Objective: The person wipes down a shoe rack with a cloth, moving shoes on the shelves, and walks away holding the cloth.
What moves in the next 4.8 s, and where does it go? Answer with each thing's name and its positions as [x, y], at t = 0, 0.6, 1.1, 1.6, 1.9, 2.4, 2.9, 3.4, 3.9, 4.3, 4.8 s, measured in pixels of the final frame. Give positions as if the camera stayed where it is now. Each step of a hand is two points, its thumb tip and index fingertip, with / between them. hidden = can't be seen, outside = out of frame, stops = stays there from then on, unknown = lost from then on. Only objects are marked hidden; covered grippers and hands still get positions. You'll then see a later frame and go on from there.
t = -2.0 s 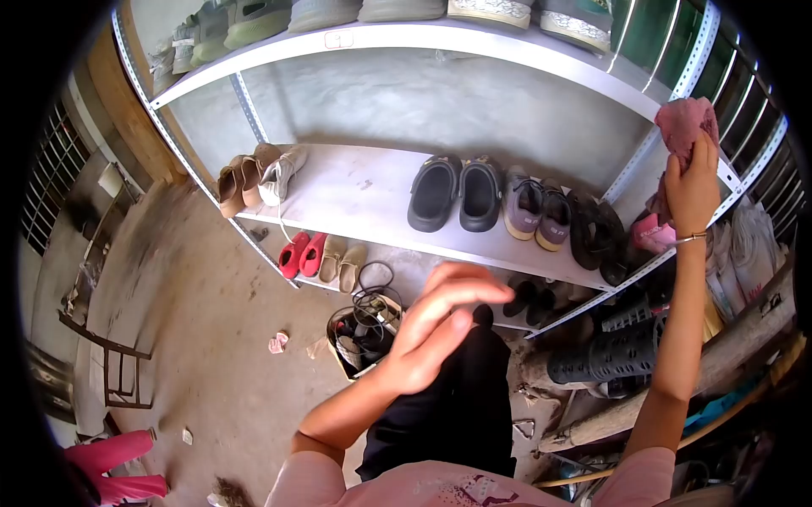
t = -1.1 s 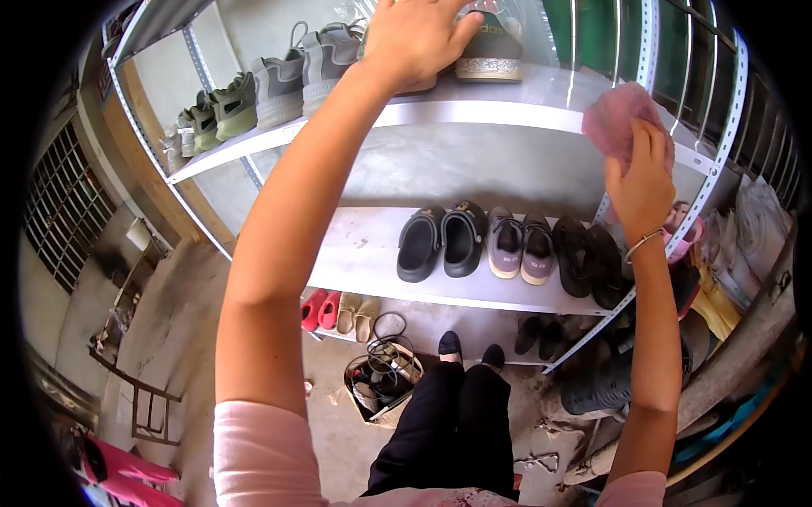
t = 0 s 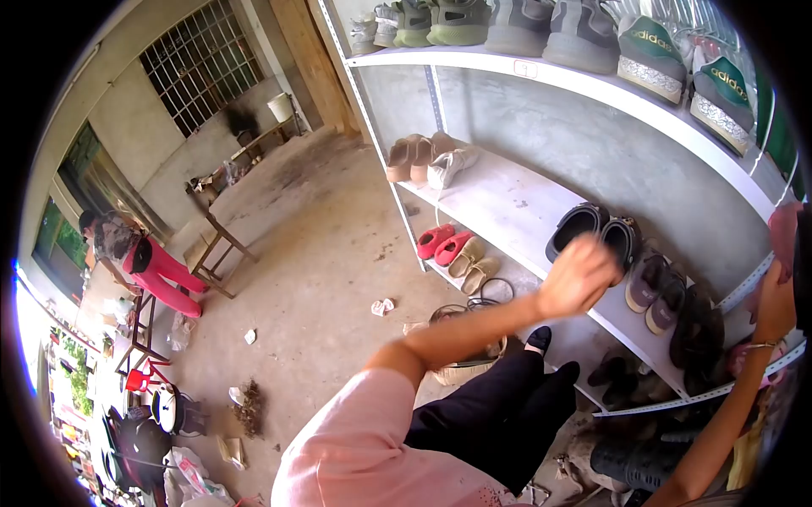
pink cleaning cloth: [785, 234] hidden hidden hidden hidden hidden hidden [764, 298] [764, 290] [764, 289] [766, 298]
left hand: [607, 283]/[615, 278] [555, 381]/[541, 382] stops

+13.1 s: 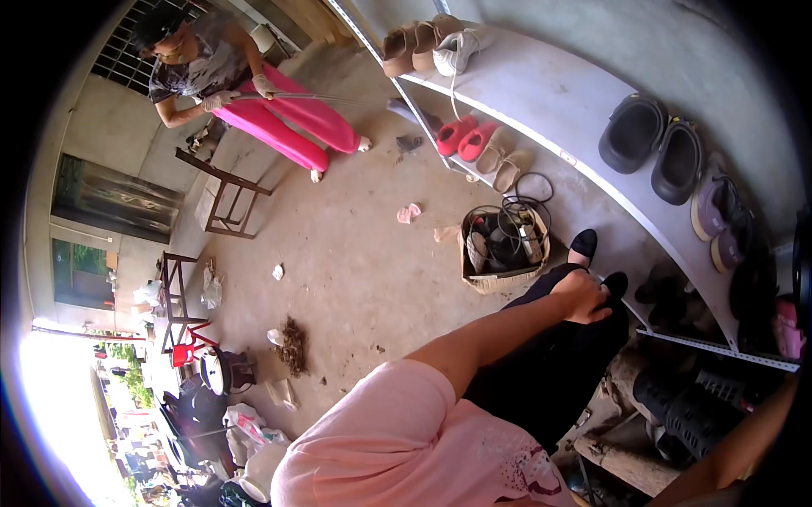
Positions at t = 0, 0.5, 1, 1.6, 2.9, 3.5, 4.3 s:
pink cleaning cloth: hidden hidden hidden [564, 282] [599, 73] [567, 76] [589, 63]

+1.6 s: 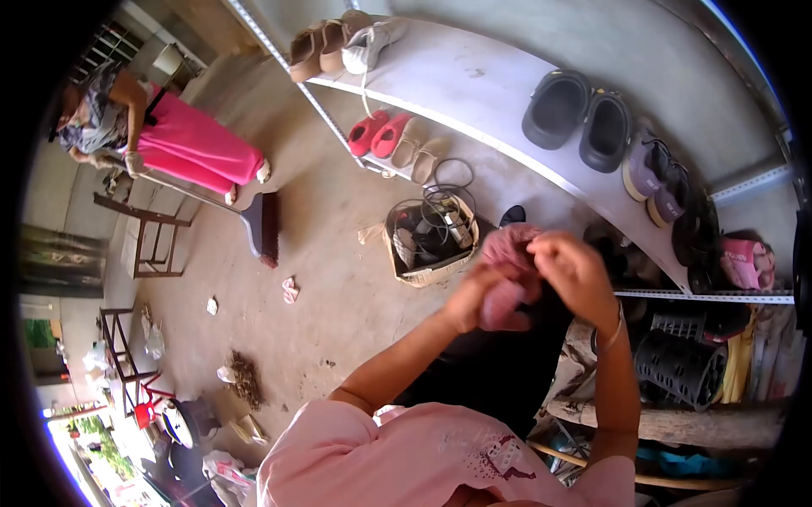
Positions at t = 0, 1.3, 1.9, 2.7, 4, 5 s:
pink cleaning cloth: [509, 269] [517, 54] [483, 60] [505, 45] [453, 86] [408, 55]
left hand: [511, 267]/[526, 248] [523, 67]/[523, 56] [491, 76]/[490, 62] [510, 56]/[510, 47] [432, 84]/[431, 69] [403, 72]/[403, 56]
right hand: [542, 260]/[543, 243] [562, 172]/[566, 172] stops

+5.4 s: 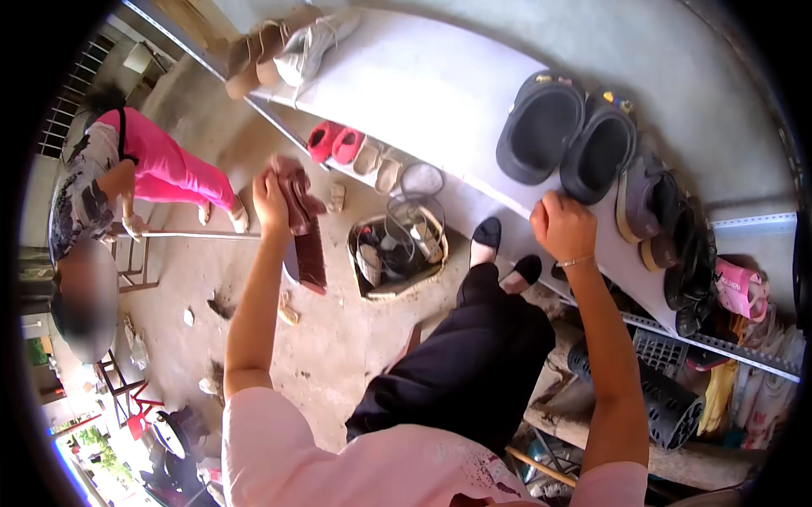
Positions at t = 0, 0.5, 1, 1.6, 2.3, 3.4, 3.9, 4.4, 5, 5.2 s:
pink cleaning cloth: [294, 193] [436, 80] [436, 83] hidden hidden [431, 80] [426, 79] [431, 78] [437, 94] hidden
left hand: [273, 169]/[276, 163] [423, 95]/[420, 76] [419, 97]/[413, 76] [420, 96]/[416, 75] [419, 96]/[415, 75] [422, 97]/[421, 81] [420, 96]/[419, 76] stops

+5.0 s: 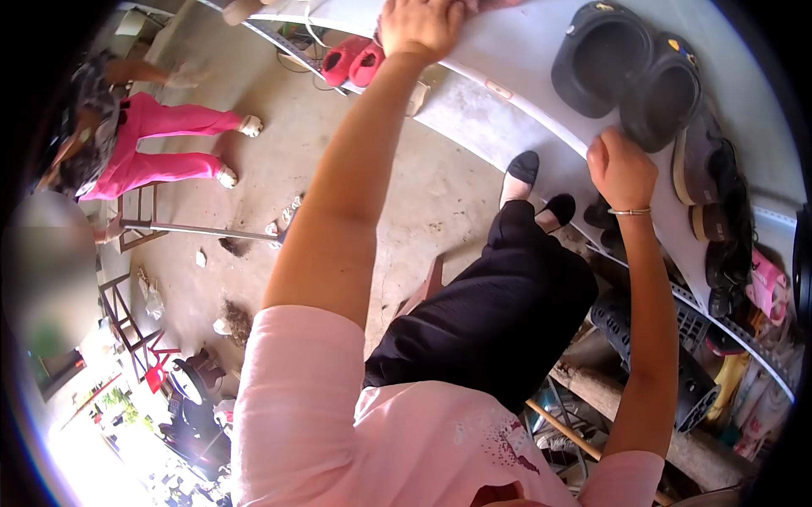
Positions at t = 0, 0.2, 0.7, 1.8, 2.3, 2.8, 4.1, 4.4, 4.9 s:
pink cleaning cloth: [480, 5] hidden hidden outside outside [312, 80] [358, 18] stops
left hand: [458, 5]/outside [458, 5]/outside [460, 6]/outside [520, 10]/outside outside [304, 66]/[318, 58] outside stops

